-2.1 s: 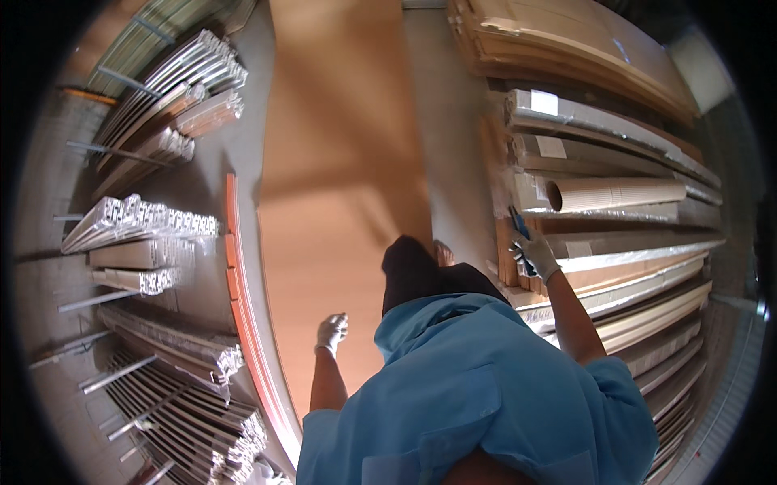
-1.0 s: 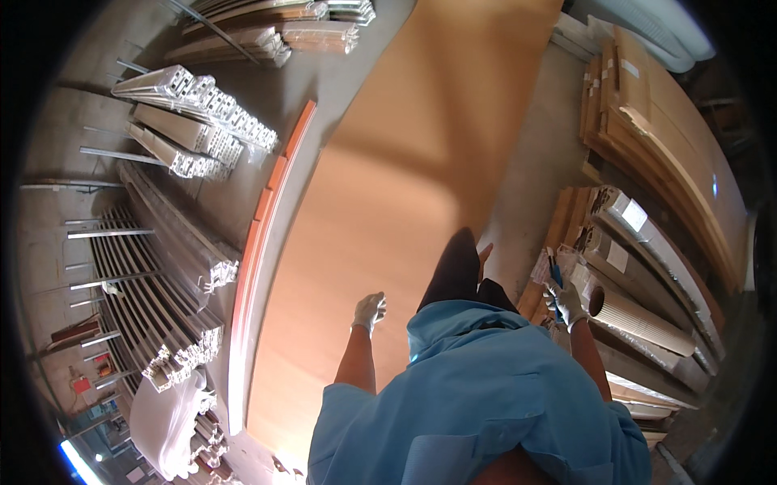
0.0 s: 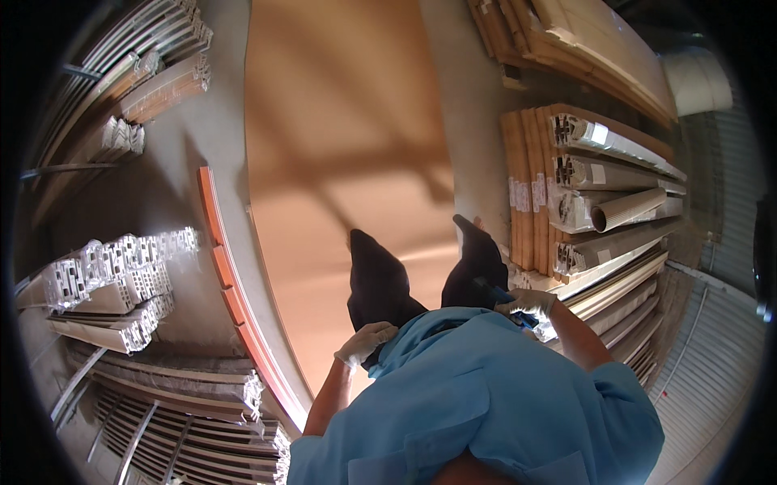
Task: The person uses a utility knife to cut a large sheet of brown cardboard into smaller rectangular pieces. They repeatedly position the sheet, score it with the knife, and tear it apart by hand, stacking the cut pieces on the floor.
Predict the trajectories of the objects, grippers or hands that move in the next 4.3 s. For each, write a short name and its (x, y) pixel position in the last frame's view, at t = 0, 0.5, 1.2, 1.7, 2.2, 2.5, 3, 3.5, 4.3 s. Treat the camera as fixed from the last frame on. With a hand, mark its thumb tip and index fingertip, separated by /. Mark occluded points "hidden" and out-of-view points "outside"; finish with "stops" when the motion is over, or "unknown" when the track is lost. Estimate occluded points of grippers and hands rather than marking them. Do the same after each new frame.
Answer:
blue utility knife: (501, 296) (523, 255) (581, 232) (580, 229) (578, 217) (562, 226) (495, 217) (466, 171) (471, 166)
left hand: (395, 329)/(399, 334) (393, 302)/(397, 308) (440, 265)/(433, 269) (458, 245)/(449, 250) (461, 260)/(449, 265) (431, 254)/(429, 259) (299, 291)/(300, 294) (244, 240)/(236, 241) (232, 210)/(231, 211)
right hand: (497, 311)/(502, 316) (516, 264)/(517, 268) (578, 235)/(576, 240) (577, 235)/(577, 238) (574, 223)/(574, 226) (559, 233)/(560, 236) (484, 222)/(487, 225) (458, 170)/(461, 177) (462, 163)/(465, 174)

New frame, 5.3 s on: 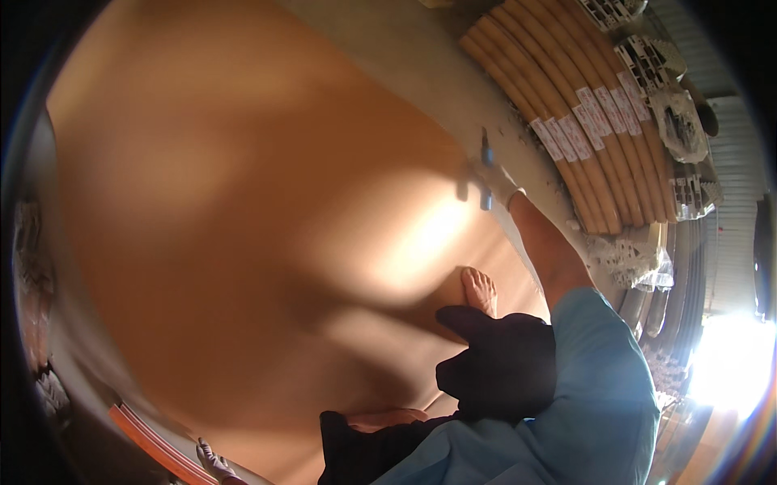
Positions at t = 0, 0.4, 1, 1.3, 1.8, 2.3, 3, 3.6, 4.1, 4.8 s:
blue utility knife: (488, 160) (470, 167) (465, 167) (440, 172) (400, 194) (455, 140) (471, 152) (483, 130) (246, 279) (213, 424)
large brown cardboard sheet: (249, 206) (230, 183) (225, 184) (238, 195) (238, 195) (238, 195) (238, 195) (238, 195) (238, 195) (177, 310)
left hand: (198, 441)/(193, 439) (199, 428)/(192, 433) (205, 428)/(187, 433) (207, 425)/(191, 430) (207, 422)/(191, 422) (205, 431)/(188, 431) (202, 435)/(189, 434) (201, 435)/(187, 434) (209, 430)/(201, 430) (202, 425)/(204, 424)
right hand: (471, 158)/(471, 173) (458, 173)/(460, 168) (462, 172)/(468, 171) (439, 177)/(436, 161) (404, 205)/(412, 204) (448, 146)/(458, 150) (460, 158)/(469, 163) (468, 132)/(475, 138) (251, 291)/(244, 274) (219, 421)/(217, 415)

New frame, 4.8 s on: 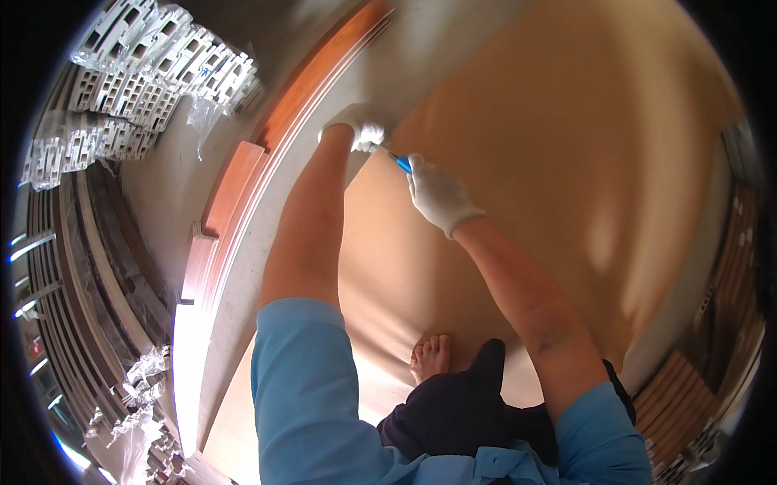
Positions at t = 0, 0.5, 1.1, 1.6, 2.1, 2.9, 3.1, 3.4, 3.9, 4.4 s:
blue utility knife: (404, 165) (425, 183) (535, 292) (578, 337) (581, 345) (626, 370) (635, 368) (667, 387) (701, 403) (687, 418)
large brown cardboard sheet: (552, 152) (561, 172) (576, 211) (603, 222) (627, 233) (635, 235) (614, 229) (626, 242) (646, 244) (649, 178)
left hand: (377, 140)/(374, 140) (377, 141)/(370, 141) (433, 141)/(426, 132) (518, 243)/(523, 224) (548, 330)/(570, 310) (552, 328)/(572, 309) (553, 323)/(574, 302) (554, 308)/(570, 280) (561, 264)/(584, 257) (636, 245)/(637, 246)
right hand: (414, 176)/(419, 173) (438, 196)/(441, 190) (547, 313)/(550, 304) (585, 349)/(581, 331) (587, 359)/(587, 349) (624, 363)/(618, 373) (627, 360)/(624, 368) (663, 375)/(659, 387) (707, 387)/(699, 400) (692, 405)/(693, 400)

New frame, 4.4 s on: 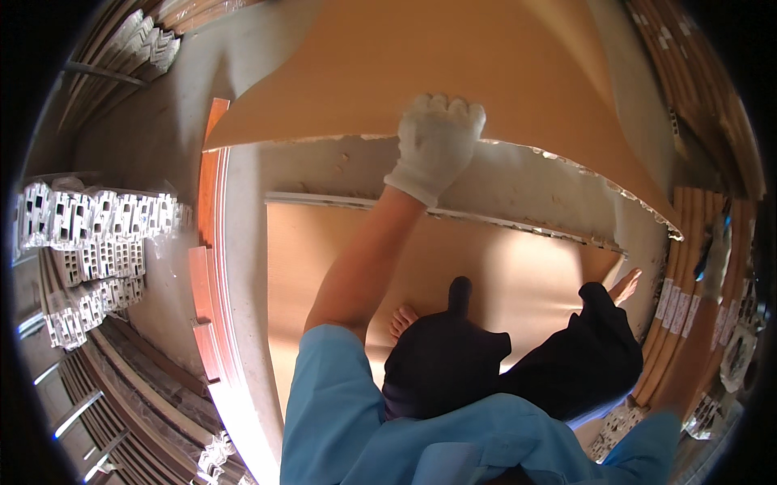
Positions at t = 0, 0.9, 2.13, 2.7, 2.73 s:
blue utility knife: (720, 236) (606, 215) hidden hidden hidden
large brown cardboard sheet: (443, 61) (511, 61) hidden hidden hidden
left hand: (462, 121)/(466, 120) (470, 110)/(486, 99) unknown
right hand: (715, 219)/(715, 214) (638, 150)/(603, 158) unknown

